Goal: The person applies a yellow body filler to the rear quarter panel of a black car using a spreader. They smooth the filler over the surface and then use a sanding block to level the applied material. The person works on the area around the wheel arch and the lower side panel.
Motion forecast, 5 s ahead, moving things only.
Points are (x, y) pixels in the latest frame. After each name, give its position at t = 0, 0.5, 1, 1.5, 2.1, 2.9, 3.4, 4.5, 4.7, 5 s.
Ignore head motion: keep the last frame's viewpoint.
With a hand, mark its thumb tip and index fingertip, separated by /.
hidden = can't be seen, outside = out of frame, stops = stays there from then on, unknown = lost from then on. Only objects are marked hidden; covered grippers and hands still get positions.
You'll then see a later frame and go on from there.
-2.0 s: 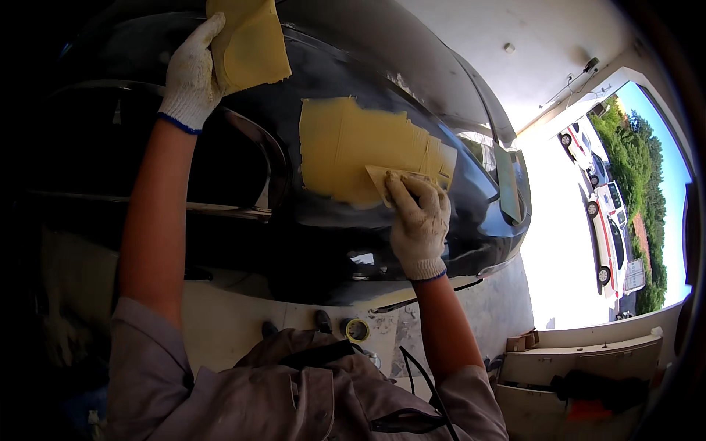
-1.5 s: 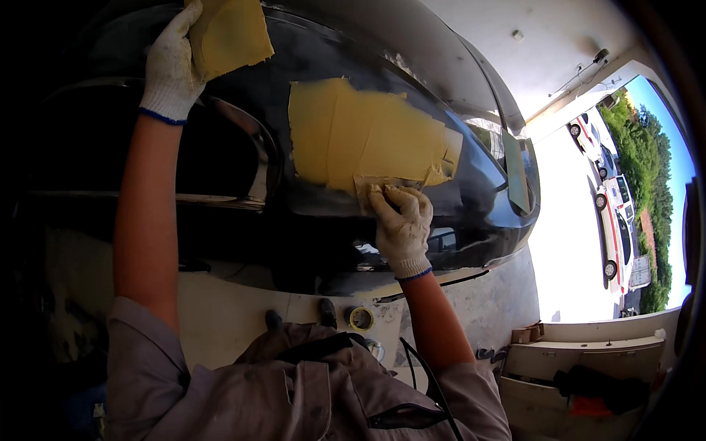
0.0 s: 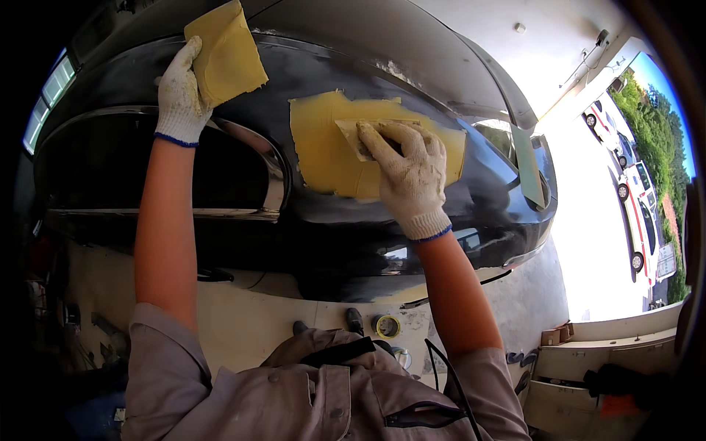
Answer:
yellow filler-covered mixing board: (226, 55) (233, 53) (241, 61) (249, 87) (391, 287) (331, 339) (323, 343) hidden hidden hidden
small metal putty spreader: (368, 136) (377, 197) (370, 161) (385, 226) (429, 289) (387, 347) (342, 344) hidden hidden hidden
left hand: (194, 44)/(211, 36) (197, 42)/(217, 35) (204, 37)/(231, 26) (210, 78)/(238, 66) (369, 262)/(403, 264) (321, 350)/(330, 341) (322, 350)/(330, 342) (315, 280)/(318, 278) (314, 285)/(317, 285) (297, 310)/(297, 310)
right hand: (392, 158)/(364, 129) (390, 217)/(368, 197) (373, 189)/(356, 166) (400, 245)/(384, 225) (423, 307)/(427, 294) (403, 347)/(391, 336) (352, 345)/(351, 345) (412, 366)/(408, 367) (454, 324)/(450, 324) (542, 231)/(523, 232)

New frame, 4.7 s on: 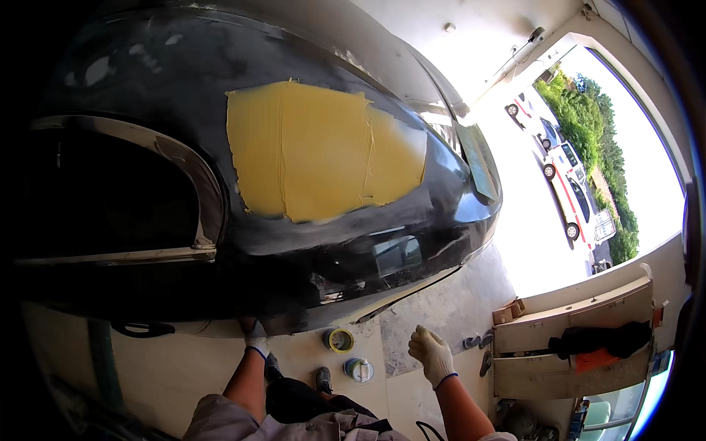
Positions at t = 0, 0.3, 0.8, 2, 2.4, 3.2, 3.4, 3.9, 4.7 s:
long green flexible spreader: (477, 161) (477, 161) (482, 159) (465, 281) (365, 187) (340, 160) (346, 205) (360, 246) (340, 173)
left hand: (257, 313)/(261, 312) (247, 345)/(246, 344) (271, 367)/(266, 357) (387, 311)/(402, 280) (320, 212)/(348, 171) (286, 178)/(323, 148) (295, 225)/(327, 200) (308, 268)/(332, 239) (281, 190)/(322, 159)
right hand: (421, 331)/(417, 331) (497, 224)/(477, 228) (478, 193)/(470, 187) (592, 309)/(639, 236) (408, 204)/(394, 165) (379, 180)/(358, 146) (379, 217)/(358, 194) (387, 254)/(361, 232) (380, 193)/(355, 163)

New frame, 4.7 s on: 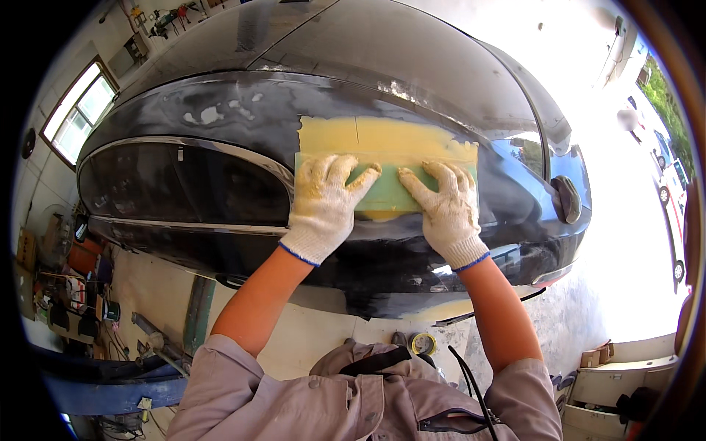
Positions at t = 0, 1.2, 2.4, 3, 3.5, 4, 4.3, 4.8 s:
long green flexible spreader: (386, 183) (380, 151) (384, 126) (390, 229) (394, 166) (385, 172) (390, 238) (392, 200)
left hand: (347, 194)/(375, 172) (333, 156)/(362, 138) (331, 138)/(358, 119) (353, 236)/(374, 221) (341, 180)/(372, 157) (331, 182)/(363, 160) (348, 253)/(371, 233) (342, 214)/(370, 190)
right hand: (433, 201)/(405, 175) (426, 173)/(404, 144) (436, 150)/(408, 122) (433, 245)/(409, 228) (454, 188)/(423, 160) (437, 197)/(407, 169) (429, 254)/(408, 237) (453, 221)/(421, 195)

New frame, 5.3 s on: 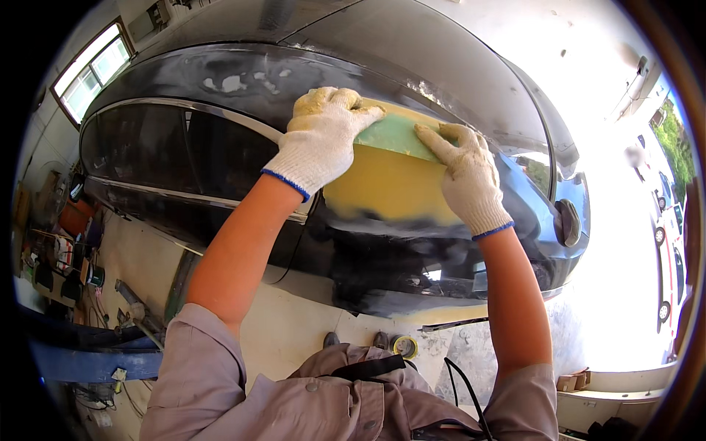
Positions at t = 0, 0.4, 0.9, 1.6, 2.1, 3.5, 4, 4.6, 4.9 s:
small metal putty spreader: hidden hidden hidden hidden hidden hidden (362, 321) (381, 361) (394, 370)
long green flexible spreader: (395, 133) (398, 209) (401, 260) (229, 204) (212, 249) (167, 244) (182, 245) (221, 252) (215, 246)
left hand: (343, 132)/(373, 117) (354, 219)/(381, 198) (357, 277)/(380, 251) (276, 262)/(273, 235) (259, 263)/(247, 235) (194, 287)/(191, 262) (208, 290)/(206, 262) (242, 284)/(244, 259) (235, 264)/(244, 247)
right hand: (450, 160)/(424, 132) (445, 230)/(417, 209) (449, 284)/(423, 262) (543, 302)/(553, 283) (506, 311)/(502, 304) (369, 302)/(368, 297) (374, 320)/(373, 319) (387, 365)/(386, 365) (401, 378)/(401, 374)

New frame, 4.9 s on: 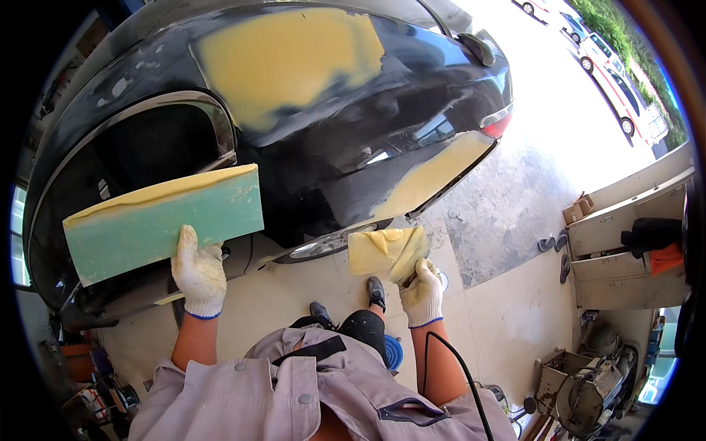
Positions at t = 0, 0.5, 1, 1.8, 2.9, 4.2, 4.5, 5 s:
yellow filler-covered mixing board: (381, 251) (285, 212) (251, 249) (238, 289) (257, 304) (265, 304) (270, 296) (281, 239)
small metal putty spreader: (408, 257) (352, 208) (357, 162) (425, 64) (398, 71) (367, 47) (396, 78) (353, 163)
long green flexible spreader: (165, 224) (195, 236) (147, 203) (136, 263) (159, 275) (171, 272) (174, 264) (161, 248)
left hand: (191, 227)/(192, 209) (207, 217)/(219, 200) (163, 196)/(177, 201) (150, 249)/(167, 247) (170, 271)/(188, 274) (183, 270)/(192, 264) (186, 263)/(196, 258) (185, 222)/(194, 211)
right hand: (421, 261)/(418, 257) (370, 222)/(370, 214) (360, 156)/(339, 147) (435, 69)/(431, 60) (407, 80)/(395, 74) (390, 51)/(372, 39) (405, 87)/(388, 78) (366, 181)/(345, 145)

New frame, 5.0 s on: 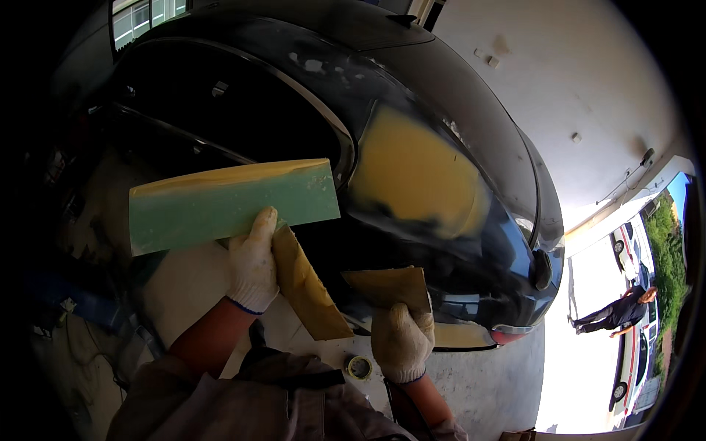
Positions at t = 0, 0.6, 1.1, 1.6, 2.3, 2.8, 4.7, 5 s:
yellow filler-covered mixing board: (307, 287) (244, 284) (217, 265) (235, 239) (208, 238) (253, 249) (270, 297) (278, 299)
small metal putty spreader: (390, 289) (370, 230) (371, 189) (263, 243) (371, 136) (271, 258) (437, 304) (416, 286)
long green flexible spreader: (234, 204) (181, 222) (174, 201) (212, 168) (194, 165) (238, 161) (315, 175) (327, 194)
left hand: (266, 212)/(275, 210) (200, 219)/(207, 217) (188, 203)/(195, 201) (223, 172)/(228, 180) (203, 171)/(208, 180) (250, 171)/(261, 181) (332, 258)/(329, 260) (338, 280)/(349, 269)
right hand: (387, 306)/(397, 275) (383, 230)/(389, 217) (377, 192)/(387, 189) (283, 261)/(275, 236) (378, 156)/(370, 134) (289, 285)/(286, 257) (449, 318)/(446, 301) (427, 302)/(425, 291)

